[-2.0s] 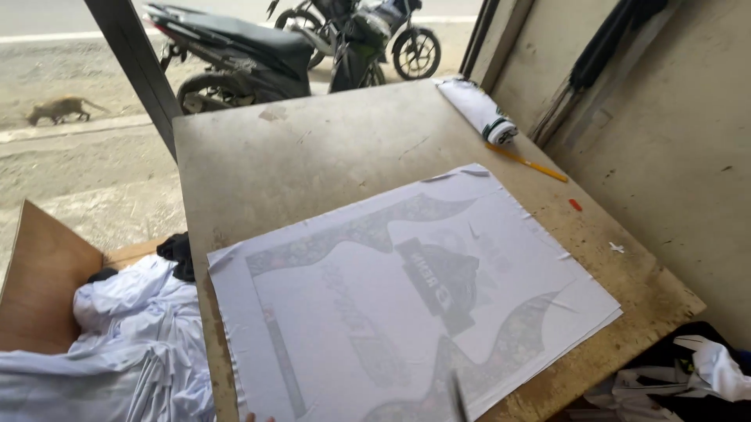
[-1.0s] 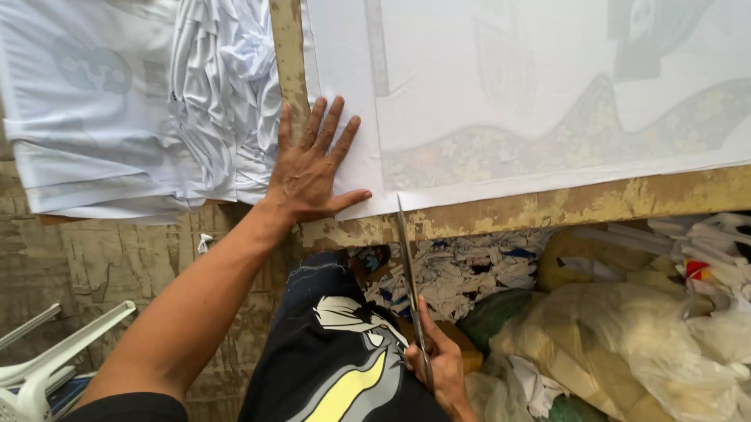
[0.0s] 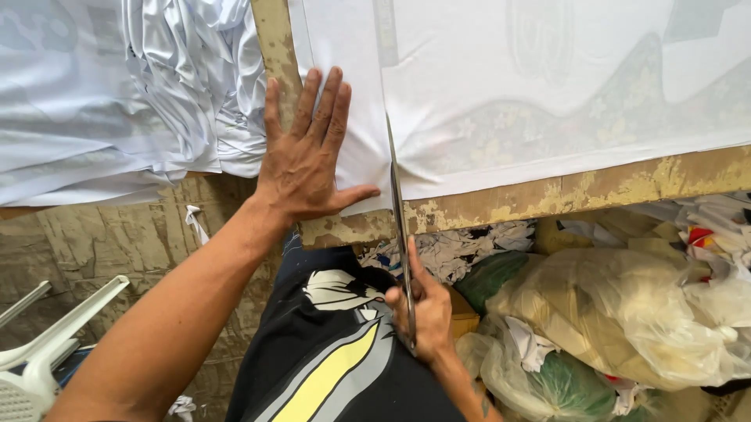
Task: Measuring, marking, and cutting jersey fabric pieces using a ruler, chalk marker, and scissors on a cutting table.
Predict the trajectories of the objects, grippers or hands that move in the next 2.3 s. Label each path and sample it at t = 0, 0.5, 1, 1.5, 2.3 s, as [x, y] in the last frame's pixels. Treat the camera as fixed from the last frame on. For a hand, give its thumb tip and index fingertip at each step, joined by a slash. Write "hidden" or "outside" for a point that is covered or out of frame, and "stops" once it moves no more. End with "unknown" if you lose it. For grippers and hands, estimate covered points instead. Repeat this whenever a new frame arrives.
large metal scissors: [401, 234] [395, 161] [393, 153] [388, 91] outside
left hand: [387, 189]/[345, 82] [385, 190]/[348, 84] [376, 106]/outside [377, 106]/outside outside
right hand: [393, 285]/[412, 242] [377, 229]/[410, 185] [370, 211]/[407, 165] [374, 158]/[407, 108] [353, 37]/[398, 7]

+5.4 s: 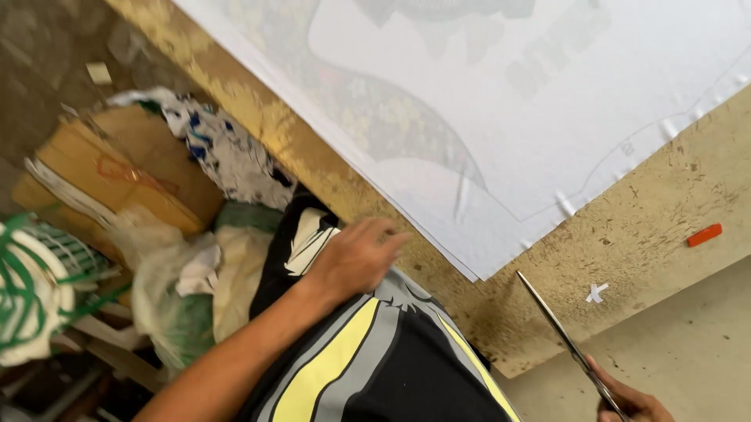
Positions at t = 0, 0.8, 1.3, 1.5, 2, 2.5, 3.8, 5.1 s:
large metal scissors: hidden [532, 311] [504, 286] [489, 272] [458, 245] [434, 225] [388, 179] [319, 110]
left hand: [395, 250]/[405, 233] [421, 266]/[456, 252] [422, 264]/[456, 253] [424, 264]/[459, 251] [421, 248]/[437, 242] [392, 199]/[331, 138] [397, 201]/[332, 140] [315, 118]/[234, 49]

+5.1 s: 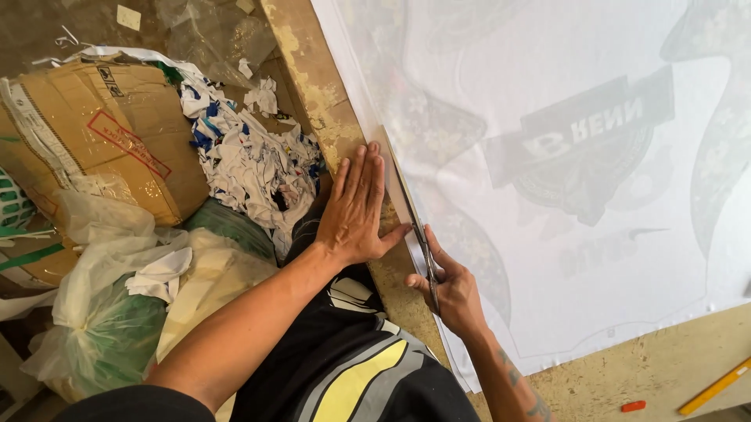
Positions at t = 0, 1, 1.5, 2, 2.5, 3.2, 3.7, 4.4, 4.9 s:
white printed jersey fabric: [557, 170] [557, 170] [557, 170] [557, 170] [557, 170] [557, 170] [557, 170] [557, 170] [505, 130]
large metal scissors: [417, 223] [387, 139] [369, 84] [355, 44] outside hidden hidden outside outside
left hand: [411, 227]/[382, 158] [374, 125]/[334, 27] [367, 110]/[330, 14] [339, 32]/outside [338, 35]/outside [376, 14]/outside unknown
right hand: [401, 280]/[426, 234] [377, 203]/[398, 165] [362, 163]/[383, 129] [348, 124]/[374, 94] [331, 85]/[359, 61] [360, 35]/[369, 32] unknown

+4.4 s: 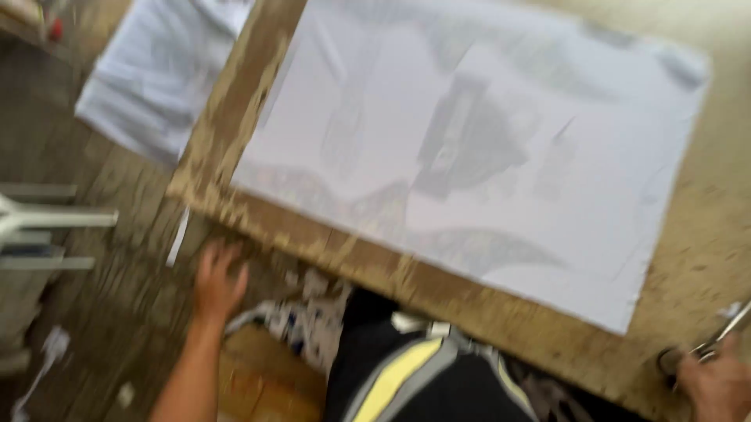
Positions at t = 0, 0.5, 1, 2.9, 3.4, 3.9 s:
white printed jersey fabric: [464, 147] [423, 194] [407, 188] [419, 245] [412, 229] [400, 231]
left hand: [242, 275]/[234, 259] [238, 206]/[238, 203] [186, 237]/[184, 238] [260, 124]/[255, 117] [268, 116]/[266, 113] [260, 130]/[261, 122]
right hand: [675, 348]/[718, 330] [565, 316]/[564, 308] [581, 379]/[585, 370] [597, 254]/[601, 261] unknown

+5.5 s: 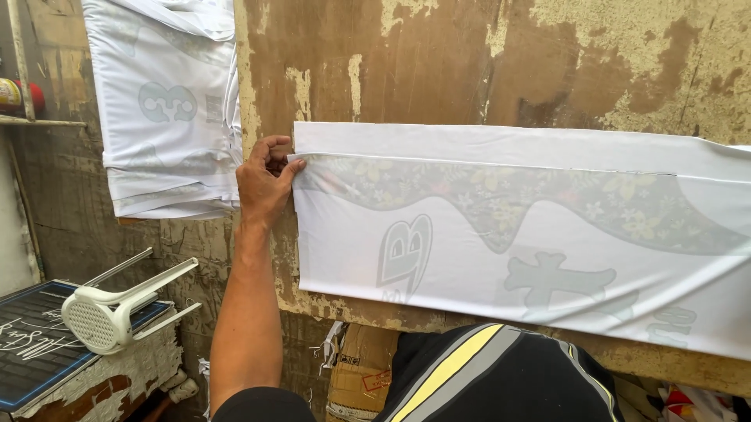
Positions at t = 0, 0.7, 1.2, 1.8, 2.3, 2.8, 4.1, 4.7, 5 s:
white printed jersey fabric: [522, 229] [540, 230] [487, 214] [577, 214] [642, 219] [567, 206] [667, 237] [613, 227] [613, 227]

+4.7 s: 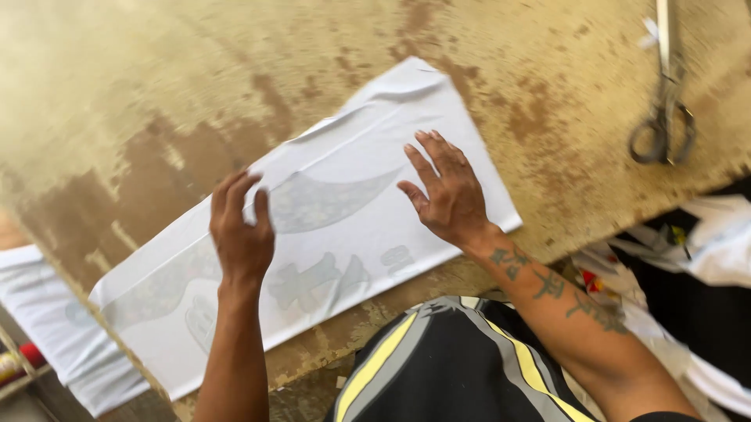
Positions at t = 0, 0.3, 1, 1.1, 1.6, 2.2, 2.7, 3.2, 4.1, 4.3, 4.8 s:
yellow ruler: outside outside outside outside outside [495, 87] [501, 167] [492, 164] stops
red chalk marker: outside outside outside outside outside outside outside [577, 3] [521, 163] [522, 156] [506, 150]
left hand: [258, 192]/[258, 179] [199, 290]/[177, 284] [260, 277]/[216, 260] [307, 266]/[265, 246] unknown
right hand: [402, 184]/[408, 150] [405, 174]/[396, 121] [534, 57]/[557, 15] outside outside [534, 150]/[528, 143] [598, 46]/[606, 39] unknown

